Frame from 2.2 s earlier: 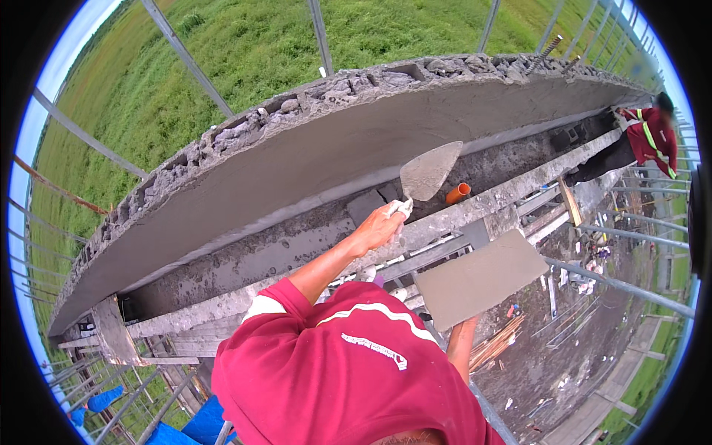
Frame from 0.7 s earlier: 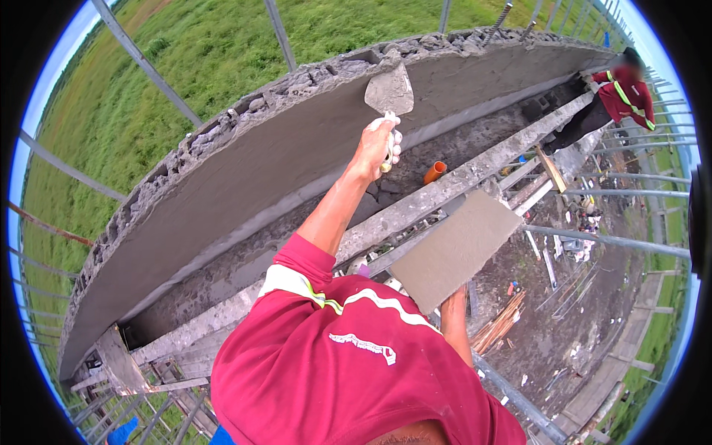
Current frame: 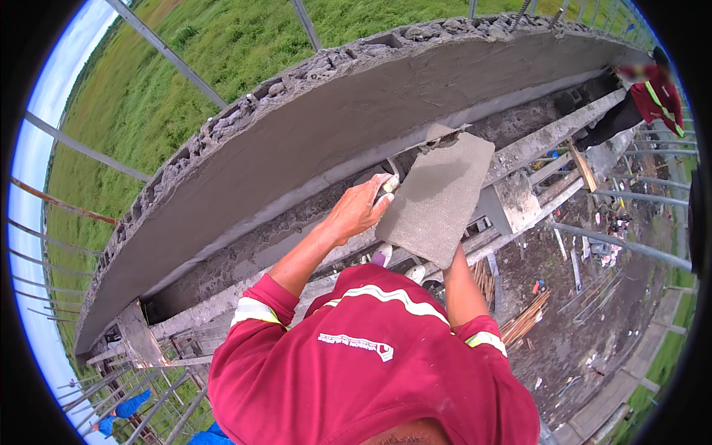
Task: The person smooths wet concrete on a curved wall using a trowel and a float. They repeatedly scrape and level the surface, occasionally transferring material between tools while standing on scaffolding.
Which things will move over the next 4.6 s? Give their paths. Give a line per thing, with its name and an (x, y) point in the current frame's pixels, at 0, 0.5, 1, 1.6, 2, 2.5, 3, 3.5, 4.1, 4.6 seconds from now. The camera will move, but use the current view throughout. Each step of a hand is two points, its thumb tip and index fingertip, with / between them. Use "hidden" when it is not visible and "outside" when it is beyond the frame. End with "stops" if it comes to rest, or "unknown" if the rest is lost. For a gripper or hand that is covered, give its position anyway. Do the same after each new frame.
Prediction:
pointed metal trowel: (409, 152) (381, 194) (390, 216) (336, 193) (326, 167) (302, 171) (300, 171) (320, 162) (281, 177) (329, 152)
rectangular plastering float with wooden handle: (437, 197) (450, 202) (427, 209) (464, 237) (476, 274) (476, 292) (469, 293) (465, 296) (461, 289) (466, 277)
left hand: (389, 196)/(386, 175) (355, 229)/(352, 212) (347, 221)/(347, 205) (316, 217)/(308, 209) (315, 194)/(307, 194) (295, 201)/(287, 209) (290, 199)/(280, 199) (308, 185)/(297, 185) (270, 198)/(262, 202) (315, 179)/(305, 178)
right hand: (437, 201)/(424, 202) (434, 219)/(426, 221) (436, 207)/(437, 208) (468, 231)/(467, 238) (481, 269)/(477, 275) (482, 290)/(476, 290) (477, 287)/(471, 291) (472, 290)/(464, 293) (469, 283)/(462, 288) (473, 273)/(466, 278)

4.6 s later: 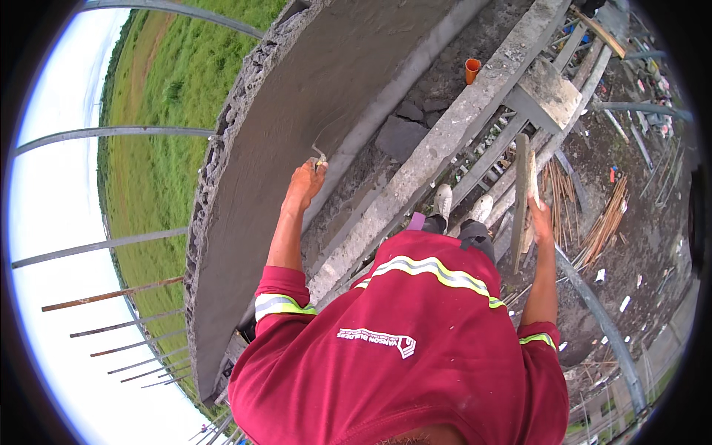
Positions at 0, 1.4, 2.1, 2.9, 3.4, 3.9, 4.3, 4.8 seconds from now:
pointed metal trowel: (325, 132) (294, 75) (273, 123) (399, 163) (363, 160) (341, 131) (336, 131) (395, 170)
rectangular plastering float with wooden handle: (523, 200) (533, 175) (495, 136) (413, 133) (486, 174) (544, 186) (522, 178) (490, 132)
left hand: (323, 164)/(316, 167) (314, 109)/(328, 107) (296, 181)/(299, 167) (370, 198)/(362, 184) (350, 192)/(341, 182) (345, 160)/(342, 167) (335, 160)/(332, 168) (375, 205)/(368, 197)
right hand: (529, 193)/(524, 200) (543, 171)/(535, 170) (491, 138)/(482, 141) (423, 161)/(423, 165) (489, 165)/(489, 171) (550, 189)/(541, 185) (533, 178)/(522, 177) (498, 123)/(495, 135)

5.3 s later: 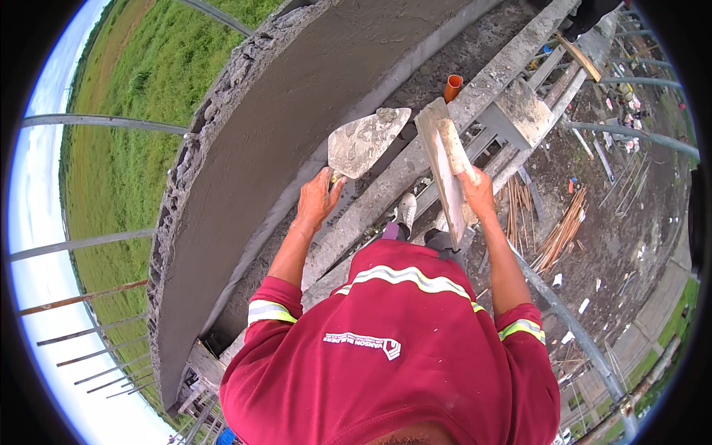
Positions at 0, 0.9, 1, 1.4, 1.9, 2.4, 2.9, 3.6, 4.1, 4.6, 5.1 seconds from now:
pointed metal trowel: (359, 145) (288, 152) (312, 142) (301, 151) (294, 157) (337, 187) (333, 185) (298, 221) (273, 254) stops
rectangular plastering float with wooden handle: (445, 169) (502, 196) (495, 189) (494, 187) (486, 180) (503, 180) (519, 168) (373, 159) (312, 143) (320, 130) (360, 82)
left hand: (342, 181)/(332, 175) (290, 189)/(281, 192) (307, 171)/(298, 176) (299, 180)/(291, 186) (294, 187)/(285, 194) (349, 217)/(337, 213) (355, 216)/(343, 214) (321, 250)/(305, 249) (297, 275)/(289, 275) stops
right hand: (460, 169)/(459, 170) (509, 192)/(499, 201) (503, 186)/(492, 194) (508, 185)/(495, 192) (499, 179)/(485, 177) (510, 181)/(502, 175) (519, 173)/(513, 166) (382, 150)/(372, 157) (320, 141)/(316, 147) (330, 125)/(326, 132) (387, 60)/(382, 66)

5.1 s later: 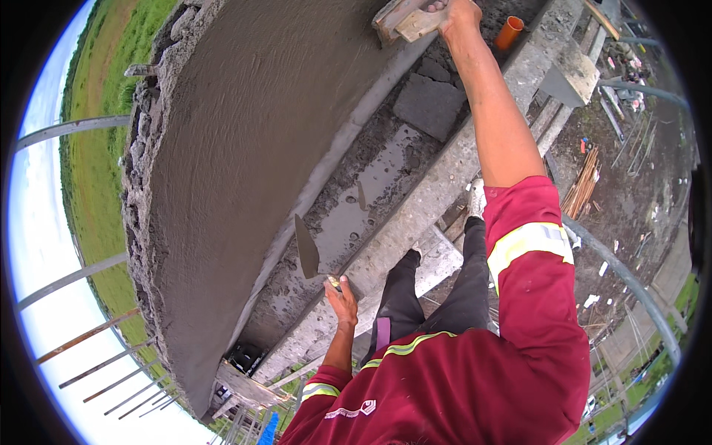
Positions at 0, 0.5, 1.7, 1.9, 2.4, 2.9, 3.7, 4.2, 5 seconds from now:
rectangular plastering float with wooden handle: (409, 13) (352, 95) (356, 72) (315, 134) (345, 90) (303, 66) (291, 142) (333, 12) (276, 35)
right hand: outside (362, 93)/(355, 100) (367, 67)/(360, 74) (324, 130)/(320, 133) (357, 89)/(349, 97) (315, 88)/(326, 75) (297, 151)/(297, 146) outside/(355, 4) (288, 62)/(307, 36)

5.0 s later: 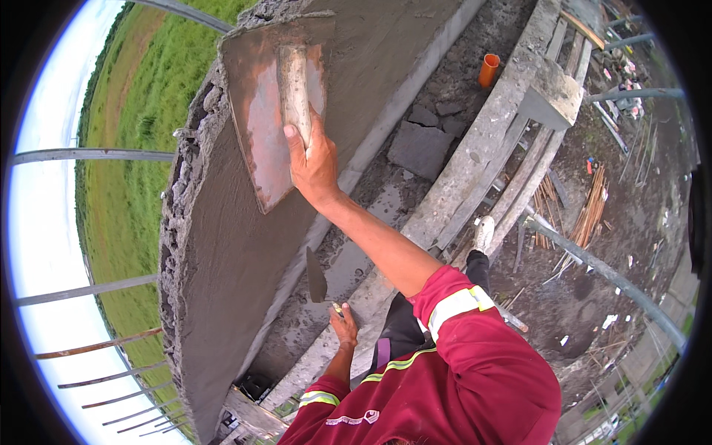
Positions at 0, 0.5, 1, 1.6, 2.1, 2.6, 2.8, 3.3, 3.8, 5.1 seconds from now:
pointed metal trowel: (317, 279) (319, 278) (322, 274) (240, 121) outside outside outside outside outside outside
rectangular plastering float with wooden handle: (280, 106) (373, 76) (305, 152) (483, 40) (595, 177) (576, 135) (544, 106) (454, 39) (494, 1) outside
left hand: (346, 304)/(337, 306) (348, 304)/(341, 307) (350, 301)/(343, 302) (297, 214)/(285, 207) (239, 11)/(228, 25) (239, 23)/(224, 40) (244, 21)/(228, 38) (234, 24)/(213, 37) (221, 38)/(208, 50) (232, 26)/(207, 40)
right hand: (290, 129)/(305, 105) (389, 67)/(386, 74) (327, 138)/(321, 144) (512, 33)/(486, 36) (603, 179)/(593, 168) (585, 136)/(572, 129) (554, 102)/(540, 105) (464, 34)/(457, 43) outside/(491, 0) outside

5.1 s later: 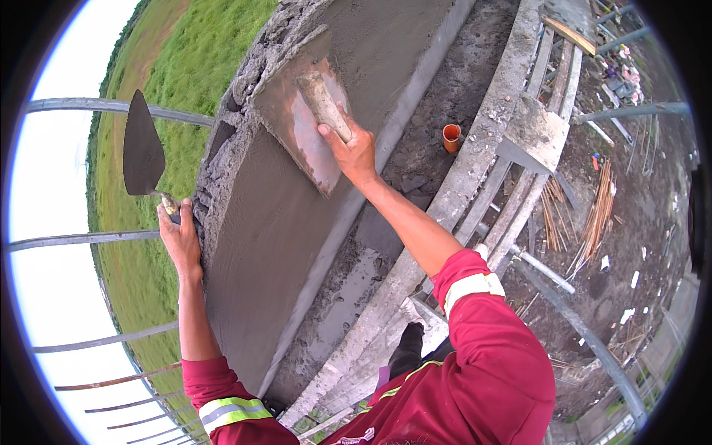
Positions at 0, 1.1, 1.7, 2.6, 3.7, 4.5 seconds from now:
pointed metal trowel: (144, 154) (141, 156) (142, 150) (138, 170) (143, 157) (146, 145)
rectangular plastering float with wooden handle: (308, 108) (397, 106) (300, 149) (450, 45) (357, 47) (257, 229)
left hand: (185, 200)/(172, 201) (182, 204)/(178, 208) (186, 196)/(180, 202) (178, 213)/(174, 217) (183, 203)/(181, 208) (188, 184)/(181, 188)
right hand: (320, 127)/(338, 108) (404, 96)/(399, 107) (306, 171)/(320, 154) (456, 32)/(445, 41) (373, 51)/(372, 51) (272, 247)/(284, 215)

